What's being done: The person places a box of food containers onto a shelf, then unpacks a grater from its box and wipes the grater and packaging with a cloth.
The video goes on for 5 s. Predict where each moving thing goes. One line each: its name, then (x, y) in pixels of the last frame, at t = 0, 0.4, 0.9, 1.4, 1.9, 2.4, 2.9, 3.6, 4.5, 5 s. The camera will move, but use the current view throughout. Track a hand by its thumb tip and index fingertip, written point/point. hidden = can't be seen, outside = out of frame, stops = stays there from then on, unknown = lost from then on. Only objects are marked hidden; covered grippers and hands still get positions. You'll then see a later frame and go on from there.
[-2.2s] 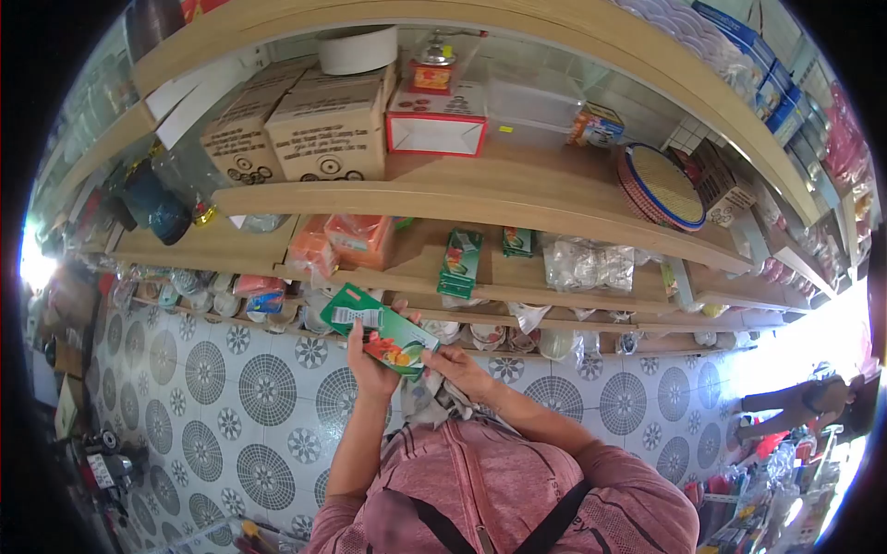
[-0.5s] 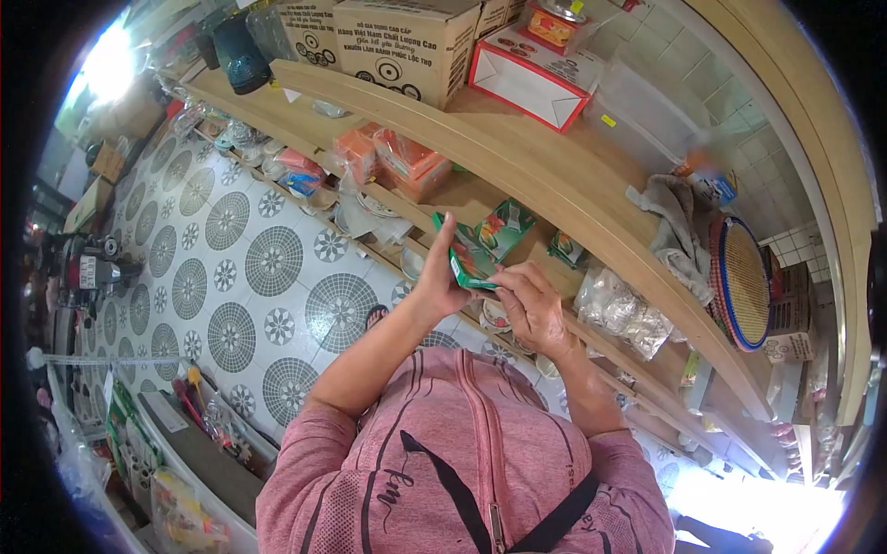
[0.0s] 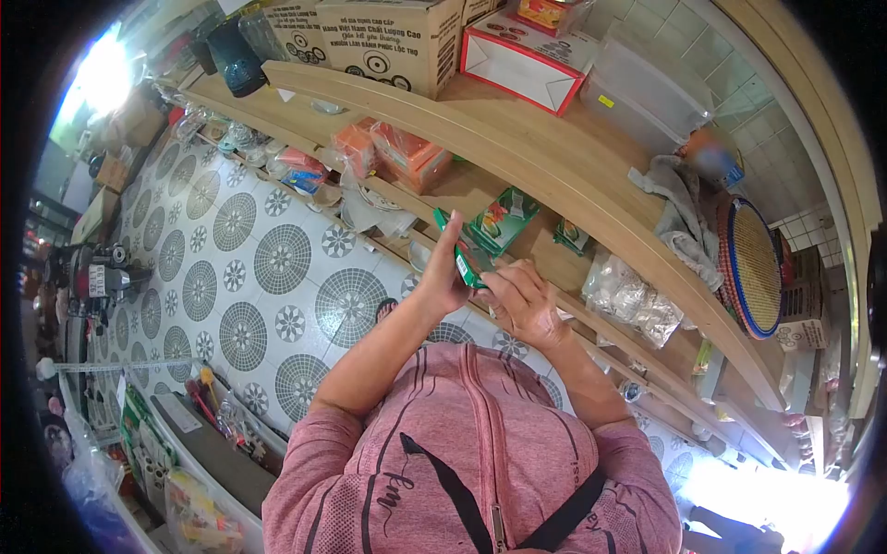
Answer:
green grater box: (464, 253) (468, 264) (466, 267) (446, 262) (442, 250) (365, 234) (409, 276) (429, 302) (408, 228) (380, 214)
grey cleaning cloth: (682, 215) (682, 215) (682, 215) (682, 215) (682, 215) (682, 215) (682, 215) (680, 195) (448, 224) (440, 197)
white flat grater: hidden hidden hidden hidden hidden (453, 273) (492, 229) (455, 246) (426, 184) (409, 242)
left hand: (453, 211)/(493, 233) (450, 221)/(490, 238) (445, 226)/(495, 244) (430, 225)/(465, 235) (427, 221)/(425, 231) (355, 216)/(363, 213) (415, 258)/(415, 226) (440, 241)/(454, 253) (411, 213)/(421, 229) (384, 235)/(397, 255)
right hand: (485, 291)/(486, 278) (493, 282)/(491, 274) (511, 304)/(500, 291) (495, 302)/(497, 290) (480, 292)/(484, 275) (500, 288)/(507, 278) (516, 262)/(529, 255) (681, 222)/(705, 191) (433, 262)/(446, 247) (425, 228)/(419, 218)

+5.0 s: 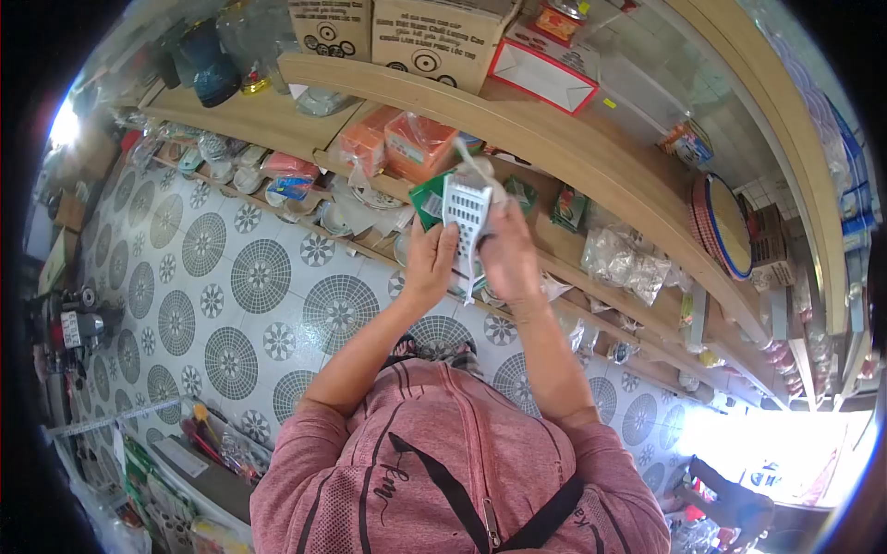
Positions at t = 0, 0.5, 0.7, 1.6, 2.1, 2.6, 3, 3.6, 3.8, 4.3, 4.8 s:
green grater box: (432, 205) (444, 210) (470, 214) (389, 270) (385, 240) (368, 219) (392, 220) (423, 213) (431, 225) (430, 231) (427, 231)
grey cleaning cloth: (485, 187) (550, 306) (534, 326) (526, 358) (519, 352) (519, 340) (521, 335) (533, 328) (512, 309) (489, 300) (479, 302)
white flat grater: (464, 230) (479, 224) (505, 227) (481, 293) (474, 285) (471, 270) (476, 270) (481, 292) (479, 283) hidden hidden
left hand: (444, 224)/(448, 243) (463, 223)/(469, 232) (499, 232)/(497, 243) (337, 257)/(372, 239) (321, 233)/(356, 217) (318, 211)/(344, 188) (354, 185)/(384, 180) (387, 181)/(420, 180) (393, 193)/(427, 192) (394, 203)/(431, 204) (398, 196)/(430, 207)
right hand: (492, 214)/(481, 206) (558, 265)/(556, 263) (519, 283)/(521, 271) (501, 324)/(487, 327) (495, 313)/(481, 318) (492, 301)/(478, 302) (500, 293)/(486, 296) (500, 294)/(488, 301) (499, 263)/(483, 265) (467, 271)/(484, 254) (466, 274)/(464, 254)

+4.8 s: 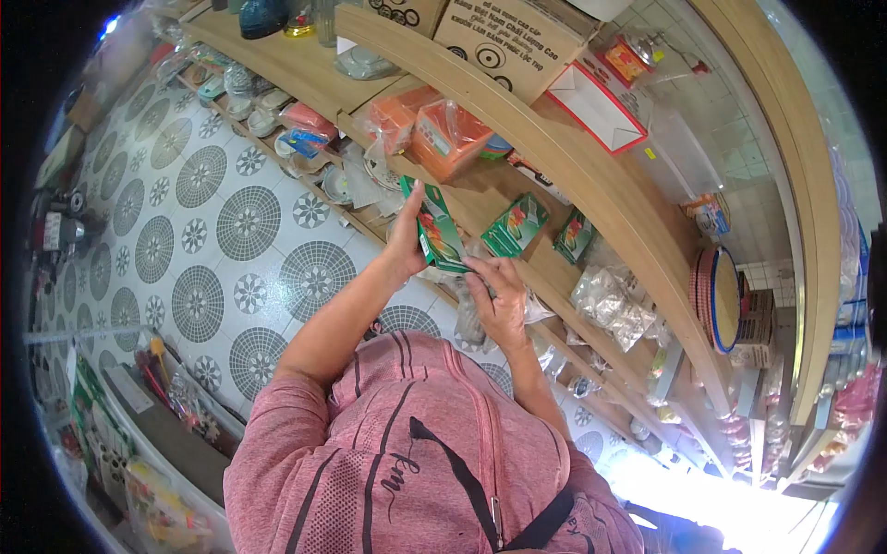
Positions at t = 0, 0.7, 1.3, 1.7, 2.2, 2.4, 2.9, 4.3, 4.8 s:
green grater box: (438, 229) (438, 241) (422, 223) (429, 228) (453, 231) (446, 236) (446, 241) (468, 240) (471, 257)
grey cleaning cloth: (470, 313) (462, 305) (435, 266) (462, 294) (468, 304) (463, 311) (465, 317) (474, 319) (471, 334)
left hand: (417, 184)/(446, 203) (429, 197)/(462, 213) (398, 186)/(433, 194) (422, 188)/(458, 205) (409, 195)/(415, 195) (403, 197)/(411, 194) (402, 200)/(412, 196) (420, 196)/(432, 194) (439, 218)/(461, 211)
right hand: (466, 283)/(470, 262) (464, 284)/(464, 267) (438, 280)/(446, 240) (465, 270)/(479, 249) (503, 261)/(502, 267) (500, 263)/(489, 269) (496, 270)/(490, 276) (516, 270)/(506, 264) (503, 280)/(486, 279)

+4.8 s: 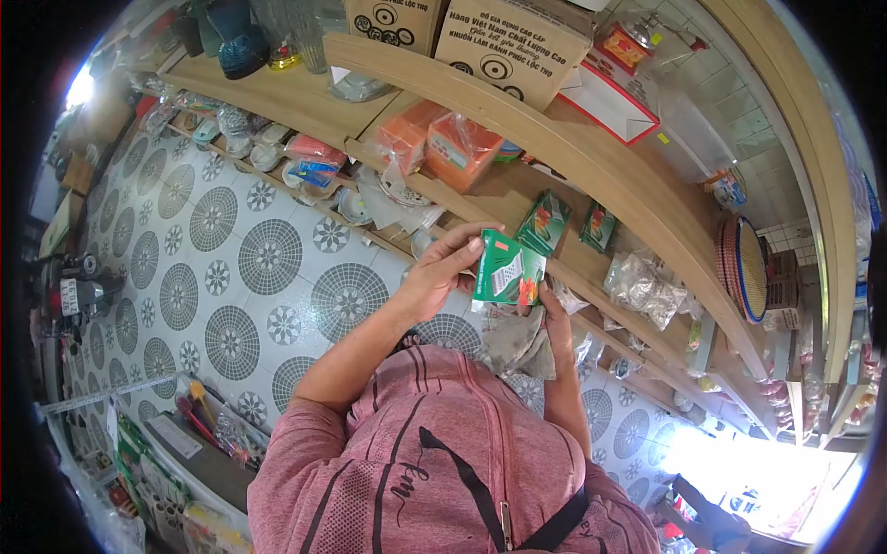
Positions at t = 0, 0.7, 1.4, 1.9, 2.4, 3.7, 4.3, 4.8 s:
green grater box: (509, 271) (523, 269) (517, 278) (564, 311) (589, 283) hidden hidden hidden
grey cleaning cloth: (517, 342) (515, 347) (514, 345) (570, 357) (560, 330) (592, 376) (593, 367) (589, 339)
left hand: (476, 243)/(495, 230) (517, 229)/(524, 233) (510, 236)/(516, 240) (559, 342)/(570, 283) (607, 285)/(604, 279) (598, 270)/(592, 243) (578, 252)/(575, 220) (553, 234)/(550, 192)
right hand: (540, 285)/(524, 286) (533, 297)/(517, 300) (542, 299)/(526, 290) (594, 308)/(584, 302) (580, 309)/(578, 295) (601, 369)/(599, 361) (604, 355)/(599, 349) (599, 328)/(592, 329)

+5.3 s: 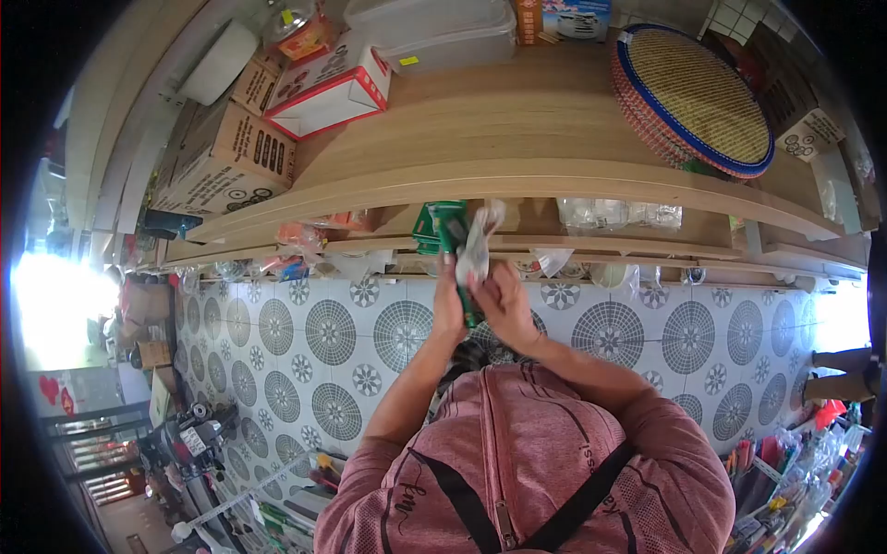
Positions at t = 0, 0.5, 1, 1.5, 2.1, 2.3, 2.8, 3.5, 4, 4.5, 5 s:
green grater box: (456, 258) (432, 280) (378, 340) (309, 342) (304, 331) (333, 345) (326, 394) (299, 413) (300, 413) (305, 419) (307, 418)
grey cleaning cloth: (478, 244) (463, 367) (442, 303) (345, 367) (311, 362) (339, 387) (335, 396) (323, 428) (334, 431) (340, 432) (337, 416)
left hand: (445, 256)/(460, 246) (438, 319)/(393, 277) (368, 325)/(394, 325) (287, 324)/(324, 313) (298, 329)/(331, 323) (310, 329)/(353, 321) (310, 393)/(350, 357) (319, 427)/(321, 369) (308, 423)/(337, 384) (298, 420)/(336, 395) (305, 425)/(337, 389)
right hand: (478, 287)/(482, 279) (437, 291)/(439, 270) (456, 295)/(456, 282) (358, 402)/(346, 394) (324, 394)/(317, 381) (343, 405)/(344, 400) (341, 393)/(332, 380) (311, 417)/(318, 402) (327, 407)/(325, 390) (329, 411)/(326, 398) (332, 400)/(329, 393)

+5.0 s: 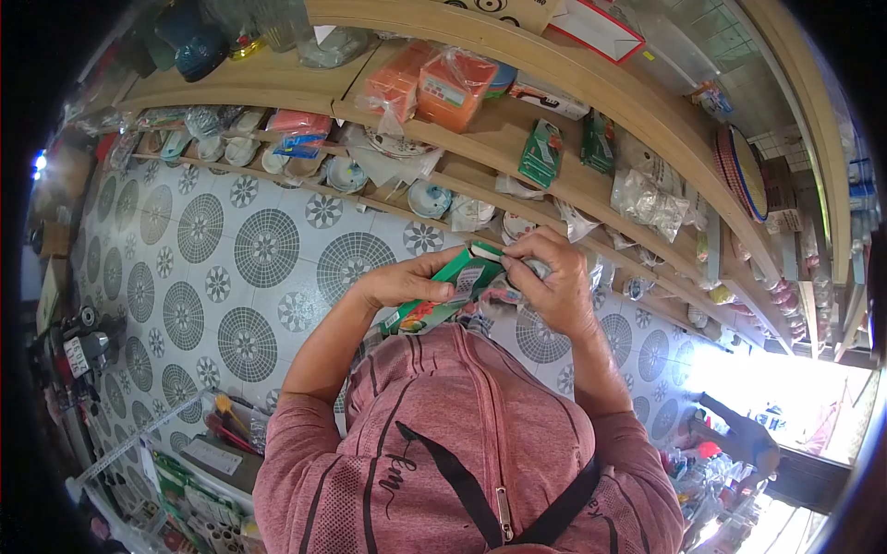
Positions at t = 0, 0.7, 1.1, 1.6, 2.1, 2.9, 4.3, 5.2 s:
green grater box: (443, 289) (447, 281) (465, 279) (472, 240) (491, 239) (539, 223) (614, 177) (617, 162)
grey cleaning cloth: (507, 288) (499, 294) (516, 286) (513, 211) (514, 296) (523, 281) (607, 222) (603, 226)
left hand: (451, 297)/(487, 259) (450, 252)/(492, 232) (494, 266)/(506, 233) (489, 257)/(487, 241) (496, 193)/(493, 189) (521, 238)/(520, 224) (589, 216)/(594, 207) (631, 248)/(625, 238)
right hand: (512, 265)/(513, 253) (518, 265)/(503, 243) (517, 253)/(512, 233) (517, 249)/(517, 228) (525, 211)/(506, 198) (536, 241)/(529, 240) (612, 187)/(605, 184) (607, 200)/(604, 199)

